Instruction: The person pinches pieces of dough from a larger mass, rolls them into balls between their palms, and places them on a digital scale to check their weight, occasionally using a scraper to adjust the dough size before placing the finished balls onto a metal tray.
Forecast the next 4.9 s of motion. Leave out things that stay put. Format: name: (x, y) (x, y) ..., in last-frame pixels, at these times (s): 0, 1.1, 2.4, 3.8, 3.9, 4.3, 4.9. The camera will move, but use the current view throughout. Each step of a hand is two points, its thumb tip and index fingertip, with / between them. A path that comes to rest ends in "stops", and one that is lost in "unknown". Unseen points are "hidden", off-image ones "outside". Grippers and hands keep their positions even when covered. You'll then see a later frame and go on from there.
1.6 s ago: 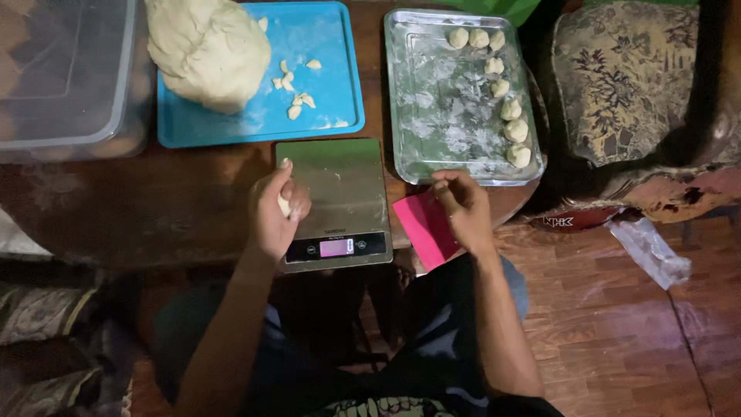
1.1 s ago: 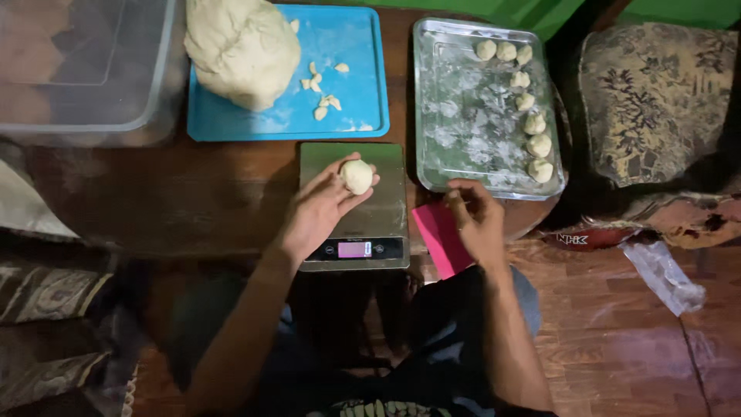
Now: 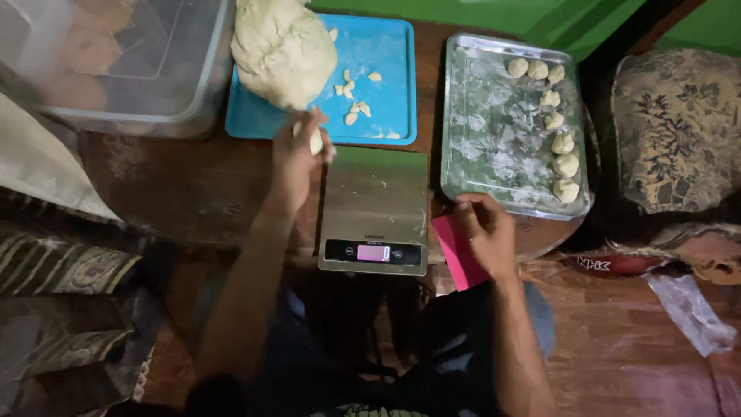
small dough ball: (313, 139) (330, 100) (350, 93) hidden hidden (391, 161) (402, 175)
left hand: (318, 116)/(328, 129) (342, 78)/(343, 88) (373, 67)/(376, 82) (387, 92)/(367, 71) (400, 109)/(361, 60) (403, 137)/(407, 115) (403, 149)/(399, 138)
right hand: (466, 208)/(459, 203) (460, 209)/(452, 203) (454, 192)/(447, 192) (381, 85)/(372, 84) (383, 99)/(381, 99) (423, 138)/(384, 127) (421, 153)/(392, 137)

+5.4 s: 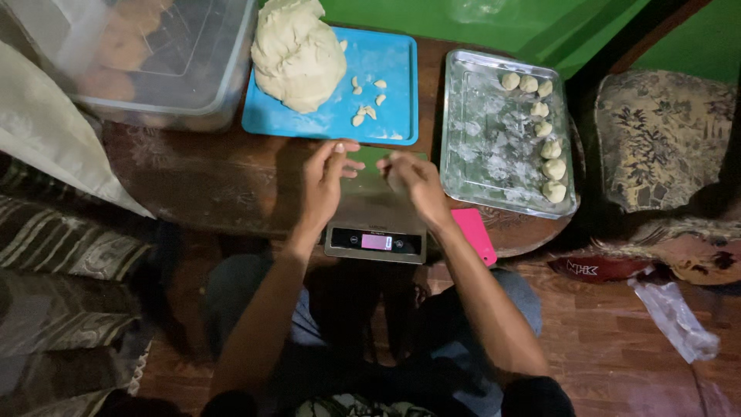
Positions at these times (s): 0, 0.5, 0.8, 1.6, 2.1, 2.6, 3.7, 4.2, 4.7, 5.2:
small dough ball: (398, 182) (390, 196) (390, 196) (390, 196) (304, 170) (304, 174) (359, 192) (425, 215) (427, 211) (429, 207)
left hand: (343, 153)/(358, 152) (336, 167)/(339, 162) (332, 165)/(341, 176) (398, 218)/(394, 185) (296, 162)/(315, 158) (297, 154)/(312, 163) (351, 174)/(369, 196) (363, 184)/(375, 166) (338, 170)/(346, 158) (344, 175)/(352, 163)
right hand: (396, 161)/(383, 173) (456, 173)/(437, 176) (488, 180)/(472, 181) (466, 192)/(461, 184) (446, 219)/(436, 217) (423, 268)/(404, 255) (425, 210)/(414, 190) (414, 222)/(402, 217) (411, 265)/(425, 282) (440, 201)/(421, 195)

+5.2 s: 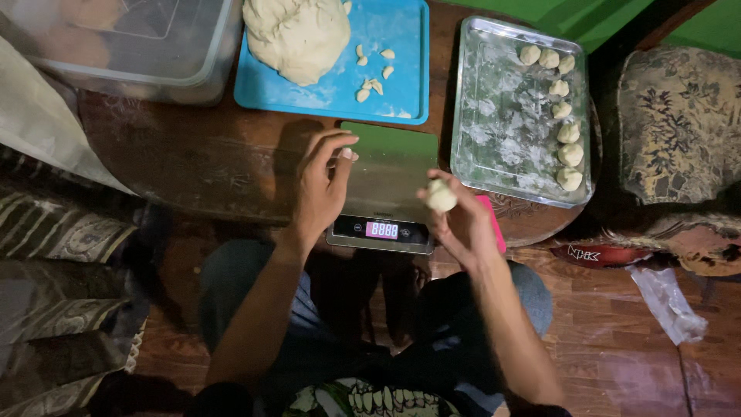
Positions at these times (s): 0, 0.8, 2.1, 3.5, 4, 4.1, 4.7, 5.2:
small dough ball: (440, 196) (449, 181) (417, 161) (391, 178) (391, 178) (393, 177) (308, 173) (325, 177)
left hand: (348, 159)/(357, 146) (341, 160)/(352, 151) (335, 160)/(348, 148) (340, 160)/(346, 147) (396, 202)/(397, 169) (397, 194)/(401, 168) (310, 138)/(320, 167) (343, 178)/(334, 177)
right hand: (452, 190)/(431, 181) (463, 153)/(447, 166) (406, 178)/(417, 147) (507, 172)/(503, 165) (493, 175)/(492, 166) (490, 176)/(488, 166) (466, 183)/(463, 174) (423, 201)/(428, 191)

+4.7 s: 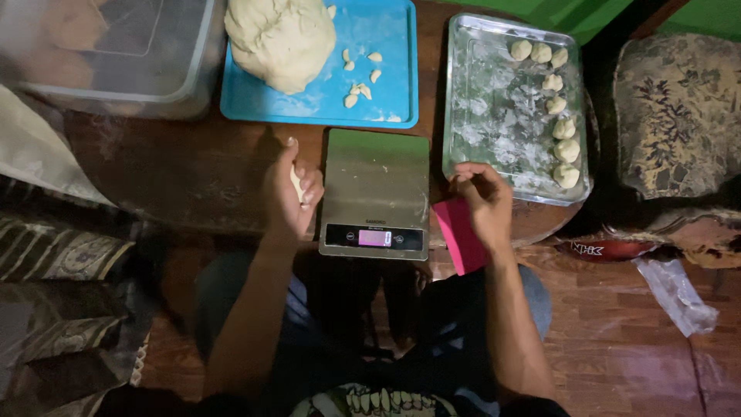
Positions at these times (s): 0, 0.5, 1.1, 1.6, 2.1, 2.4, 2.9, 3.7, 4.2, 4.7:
small dough ball: (296, 183) (317, 185) (298, 167) (294, 169) (303, 180) (304, 183) (308, 187) (287, 181) (296, 182) (301, 185)
digital kitchen scale: (375, 193) (377, 193) (390, 166) (390, 169) (387, 170) (386, 173) (377, 187) stops
left hand: (297, 147)/(309, 176) (334, 186)/(326, 184) (335, 160)/(331, 161) (318, 151)/(326, 156) (320, 157)/(325, 152) (320, 162)/(324, 154) (322, 179)/(325, 176) (310, 177)/(313, 164) (320, 177)/(325, 165) (319, 176)/(319, 166)
right hand: (459, 185)/(456, 177) (417, 204)/(422, 195) (444, 182)/(454, 169) (462, 179)/(463, 157) (428, 237)/(460, 161) (422, 241)/(460, 160) (411, 235)/(433, 178) (428, 252)/(411, 239) (425, 260)/(407, 239) (427, 217)/(428, 195)

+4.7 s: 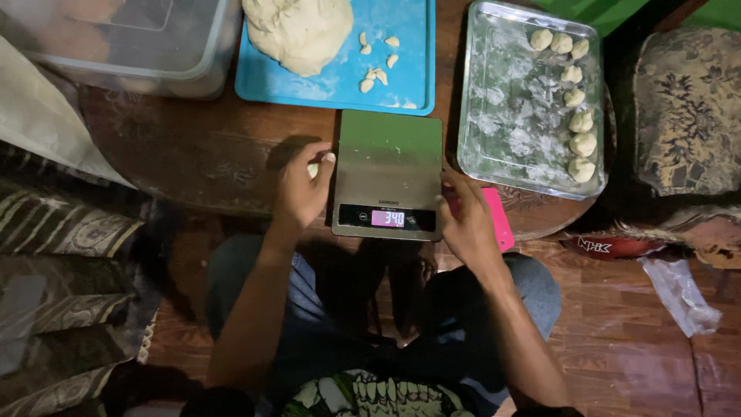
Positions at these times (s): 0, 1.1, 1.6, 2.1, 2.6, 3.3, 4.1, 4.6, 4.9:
small dough ball: (313, 170) (320, 172) (350, 161) (483, 198) (443, 181) (381, 155) stops
pink dough scraper: (485, 221) (485, 221) (485, 221) (485, 221) (485, 221) (485, 221) (485, 221) (485, 221) (471, 227)
left hand: (332, 162)/(331, 152) (342, 162)/(340, 169) (358, 172)/(353, 140) (320, 154)/(335, 136) (306, 147)/(314, 138) (317, 148)/(321, 137) (324, 150)/(329, 144) (352, 161)/(354, 151) (368, 168)/(372, 149)
right hand: (439, 207)/(441, 185) (422, 198)/(441, 166) (435, 179)/(425, 160) (500, 167)/(477, 188) (447, 163)/(439, 165) (485, 155)/(477, 147) (526, 169)/(516, 160) (466, 229)/(506, 204) (458, 240)/(503, 217)

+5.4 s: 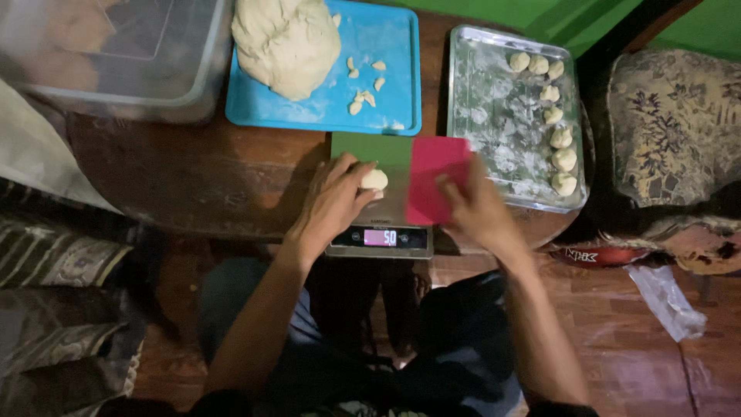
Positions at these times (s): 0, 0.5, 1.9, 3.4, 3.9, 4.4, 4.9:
pink dough scraper: (439, 181) (391, 176) (492, 165) (417, 188) (378, 167) (444, 162) (498, 192)
cut bit of dough: hidden hidden (417, 151) (366, 75) stops
left hand: (375, 203)/(377, 176) (373, 197)/(378, 181) (415, 170)/(417, 146) (366, 204)/(373, 182) (357, 212)/(360, 194) (376, 182)/(378, 164) (375, 125)/(403, 100)
right hand: (430, 193)/(439, 177) (396, 190)/(405, 190) (500, 171)/(495, 179) (416, 198)/(421, 198) (382, 196)/(385, 205) (458, 166)/(453, 177) (503, 198)/(510, 218)

